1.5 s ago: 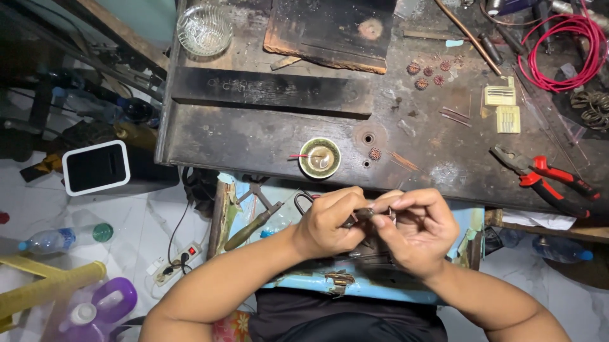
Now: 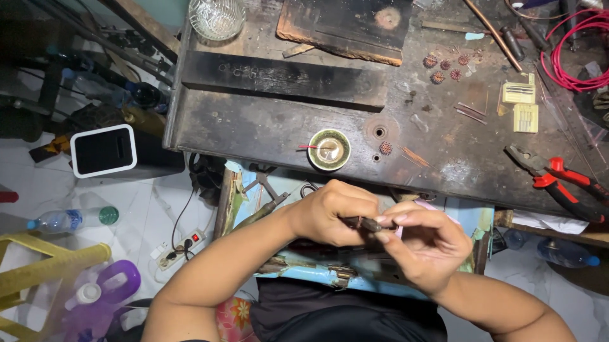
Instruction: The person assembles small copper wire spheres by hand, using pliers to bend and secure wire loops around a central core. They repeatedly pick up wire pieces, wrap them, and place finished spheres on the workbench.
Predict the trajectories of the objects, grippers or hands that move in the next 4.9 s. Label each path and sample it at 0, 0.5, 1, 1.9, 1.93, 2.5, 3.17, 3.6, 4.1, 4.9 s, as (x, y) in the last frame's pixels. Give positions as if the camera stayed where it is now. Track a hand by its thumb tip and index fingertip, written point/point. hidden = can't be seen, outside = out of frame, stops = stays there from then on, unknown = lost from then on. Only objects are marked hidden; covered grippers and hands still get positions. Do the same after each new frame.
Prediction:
small dark pliers: (360, 223) (363, 192) (360, 186) (361, 185) (361, 185) (363, 181) (366, 179) (367, 177) (374, 186) (342, 239)
small copper wire loop: (396, 227) (394, 189) (380, 179) (379, 176) (379, 177) (380, 171) (375, 168) (375, 168) (395, 159) (374, 166)
left hand: (382, 232)/(354, 225) (383, 194)/(378, 205) (378, 186)/(371, 203) (378, 187)/(373, 206) (378, 186)/(374, 206) (373, 178)/(375, 188) (373, 179)/(378, 197) (375, 178)/(381, 195) (380, 191)/(383, 193) (368, 170)/(371, 165)
right hand: (381, 232)/(397, 222) (387, 192)/(407, 186) (385, 183)/(405, 172) (386, 181)/(400, 175) (387, 180)/(400, 175) (383, 176)/(398, 177) (376, 173)/(390, 169) (378, 172)/(389, 170) (398, 162)/(407, 151) (382, 171)/(392, 157)

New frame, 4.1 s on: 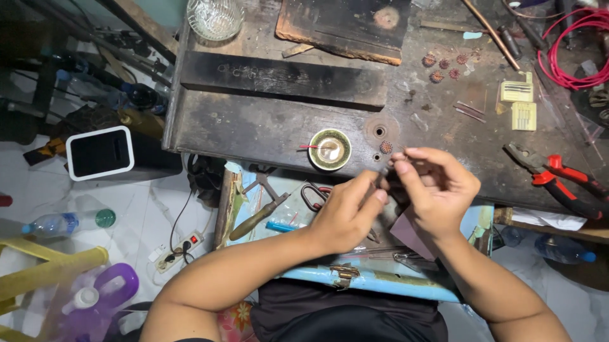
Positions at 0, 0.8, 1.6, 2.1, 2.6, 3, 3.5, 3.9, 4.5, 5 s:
small dark pliers: (375, 186) (343, 241) stops
copper wire sphere: (385, 147) (385, 147) (385, 147) (373, 159) (374, 165) (373, 166) (372, 167) (374, 171) (381, 181) (379, 181)
small copper wire loop: (395, 159) (375, 166) (370, 167) (368, 167) (369, 172) (369, 173) (368, 173) (372, 176) (379, 186) (377, 185)
left hand: (380, 191)/(384, 192) (368, 170)/(372, 165) (362, 161)/(363, 163) (362, 170)/(365, 171) (359, 168)/(362, 171) (361, 169)/(364, 174) (361, 169)/(362, 174) (361, 172)/(365, 175) (370, 184)/(376, 181) (370, 184)/(377, 183)
right hand: (398, 161)/(407, 151) (383, 171)/(392, 157) (391, 156)/(393, 135) (375, 173)/(379, 150) (376, 171)/(378, 156) (378, 171)/(377, 158) (376, 172)/(375, 159) (379, 174)/(378, 165) (384, 184)/(387, 181) (388, 185)/(388, 186)

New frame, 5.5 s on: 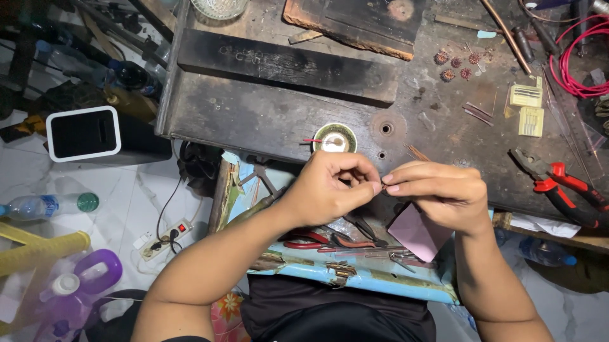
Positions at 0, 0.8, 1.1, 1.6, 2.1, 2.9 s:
copper wire sphere: (384, 186) (381, 188) (380, 188) (385, 189) (388, 190) (391, 174)
left hand: (376, 185)/(382, 179) (373, 185)/(374, 189) (372, 184)/(372, 188) (377, 185)/(380, 187) (381, 186)/(385, 188) (389, 185)/(393, 164)
right hand: (399, 186)/(393, 195) (406, 189)/(389, 201) (404, 190)/(386, 200) (410, 204)/(387, 201) (409, 203)/(390, 202) (397, 178)/(403, 165)

